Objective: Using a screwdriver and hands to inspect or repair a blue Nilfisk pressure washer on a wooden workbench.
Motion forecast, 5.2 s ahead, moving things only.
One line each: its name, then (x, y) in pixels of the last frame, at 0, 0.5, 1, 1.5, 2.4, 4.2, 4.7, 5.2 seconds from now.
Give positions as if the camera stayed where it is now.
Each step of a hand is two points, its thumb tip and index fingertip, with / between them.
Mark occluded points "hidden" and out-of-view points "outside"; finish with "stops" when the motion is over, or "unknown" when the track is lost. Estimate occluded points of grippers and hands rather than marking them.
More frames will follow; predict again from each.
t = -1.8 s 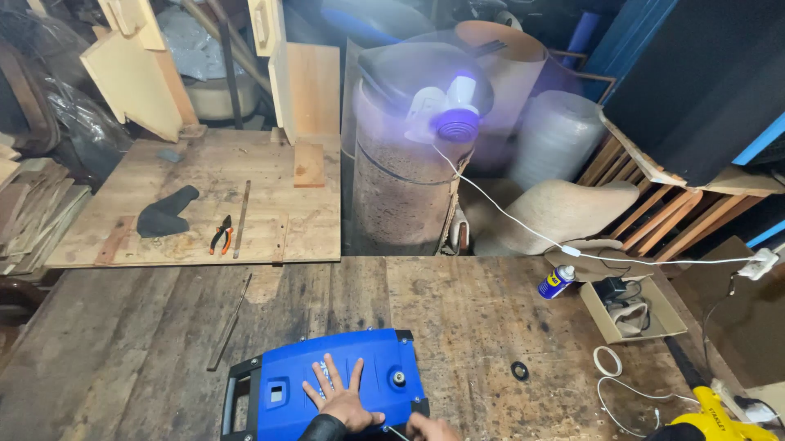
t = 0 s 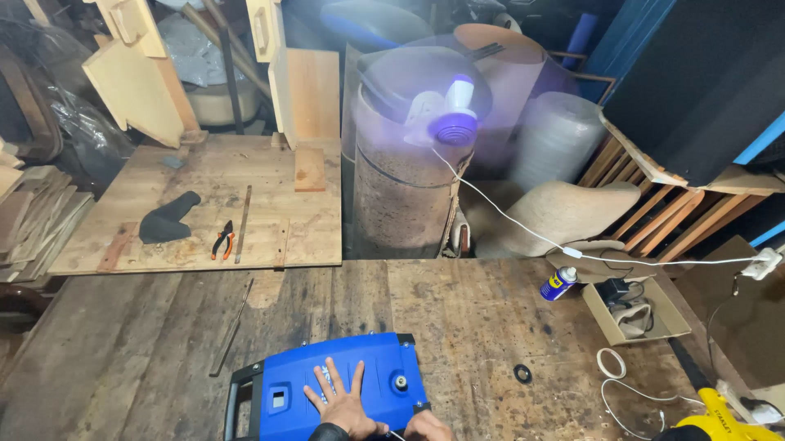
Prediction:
small metal screwdriver tool: (397, 436) (404, 422) (394, 415) hidden hidden hidden hidden hidden
left hand: (389, 433)/(355, 363) (393, 433)/(355, 361) (392, 431)/(356, 360) (376, 434)/(356, 360) (367, 440)/(361, 363) outside/(363, 365) (390, 435)/(363, 363) (393, 434)/(364, 365)
right hand: (418, 433)/(416, 437) (416, 413)/(412, 404) (396, 402)/(393, 393) (379, 405)/(374, 397) outside (383, 440)/(383, 437) (416, 429)/(415, 418) (411, 439)/(409, 440)

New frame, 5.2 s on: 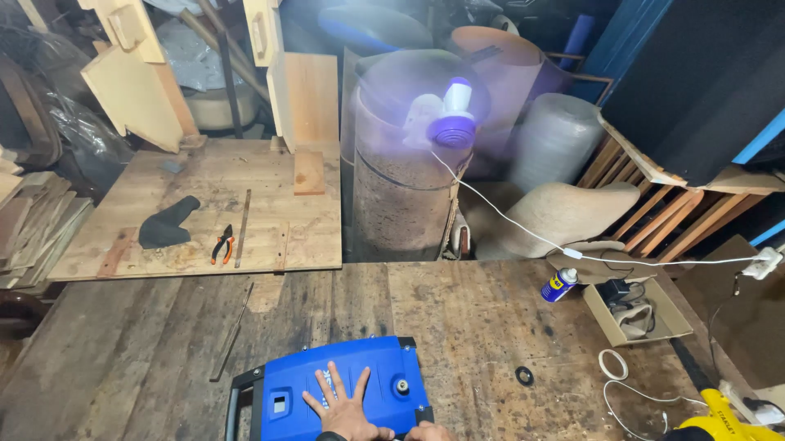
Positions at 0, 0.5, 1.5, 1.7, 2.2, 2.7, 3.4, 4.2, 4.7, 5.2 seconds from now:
small metal screwdriver tool: hidden (404, 435) (399, 438) (398, 432) (370, 421) hidden hidden hidden (369, 429) hidden
left hand: (392, 439)/(363, 369) (388, 440)/(364, 366) outside/(362, 367) outside/(362, 367) (371, 440)/(361, 368) outside/(362, 368) outside/(362, 368) outside/(363, 368) outside/(364, 366) (387, 438)/(364, 369)
right hand: outside (414, 439)/(415, 433) outside/(410, 436) (411, 435)/(408, 427) (380, 421)/(372, 413) (373, 438)/(369, 432) outside (395, 430)/(389, 421) (374, 430)/(372, 422) outside

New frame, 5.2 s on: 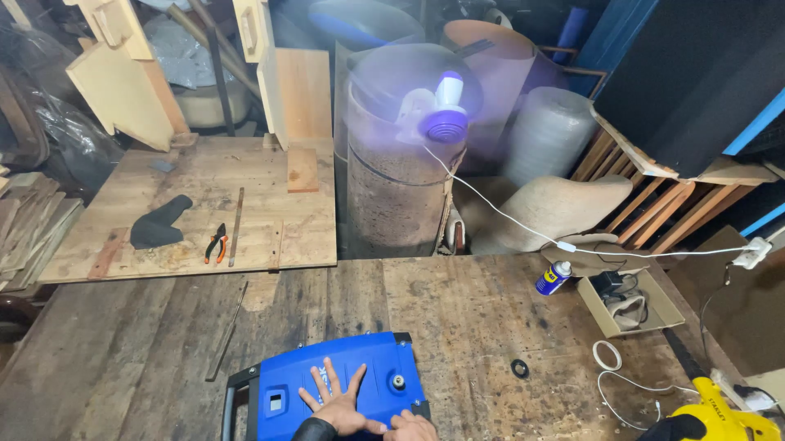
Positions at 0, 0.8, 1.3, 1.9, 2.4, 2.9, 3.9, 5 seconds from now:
blue Nilfisk pressure washer: (328, 391) (328, 390) (329, 387) (339, 385) (347, 392) stops
left hand: (384, 436)/(361, 367) (390, 436)/(360, 364) (390, 433)/(362, 365) (367, 434)/(376, 377) outside/(381, 376) (391, 440)/(369, 362) stops
right hand: outside (423, 424)/(416, 417) (418, 405)/(418, 399) (417, 427)/(419, 424) (429, 427)/(424, 424) (428, 430)/(430, 427) (440, 417)/(440, 412) (439, 411)/(457, 405)

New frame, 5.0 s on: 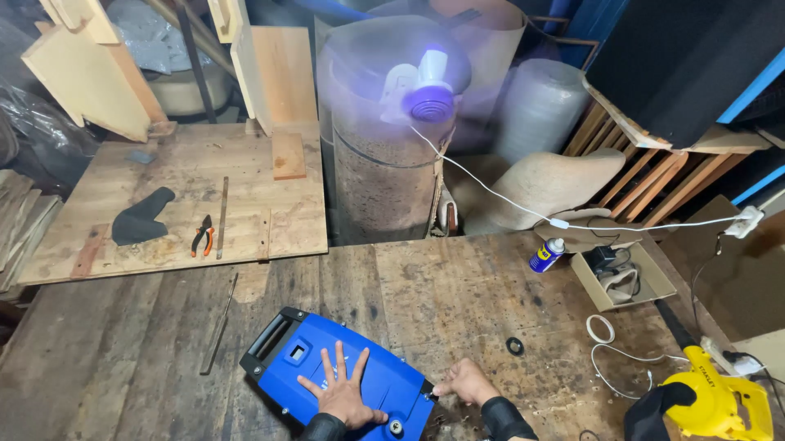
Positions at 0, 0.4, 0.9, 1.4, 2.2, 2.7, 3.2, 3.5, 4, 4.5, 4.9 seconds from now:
blue Nilfisk pressure washer: (340, 381) (340, 377) (337, 373) (339, 379) (339, 376) (340, 380) (340, 376) (340, 374) (339, 366) stops
small metal screwdriver tool: (433, 396) (432, 395) (397, 391) (395, 391) (425, 384) (435, 379) (430, 388) (428, 390) (428, 385) (428, 381) (434, 388)
right hand: (436, 389)/(453, 383) (433, 390)/(455, 379) (409, 386)/(406, 383) (406, 395)/(407, 388) (427, 393)/(431, 384) (441, 377)/(442, 374) (433, 387)/(438, 382) (429, 392)/(434, 384) (426, 393)/(421, 380) (431, 377)/(422, 367) (434, 382)/(434, 382)

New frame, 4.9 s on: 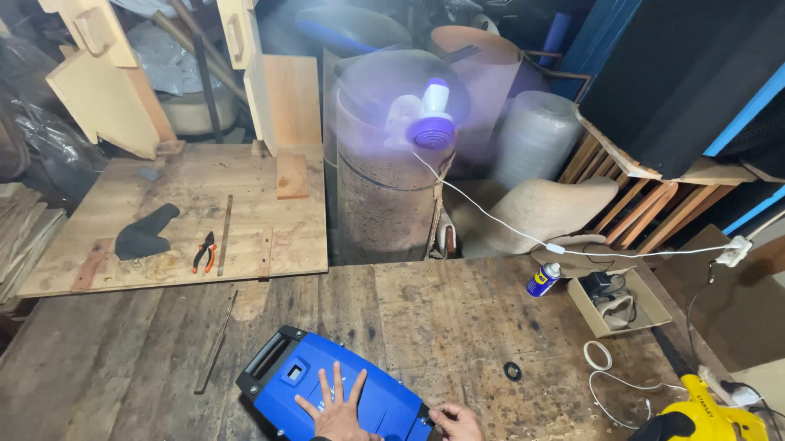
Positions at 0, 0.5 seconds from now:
right hand: (430, 412)/(430, 413) (443, 403)/(422, 412)

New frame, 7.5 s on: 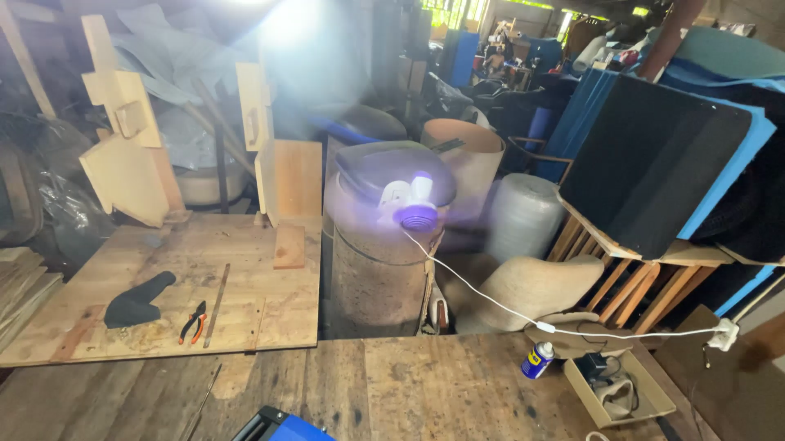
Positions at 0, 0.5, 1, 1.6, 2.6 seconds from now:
blue Nilfisk pressure washer: (290, 432) outside outside outside outside

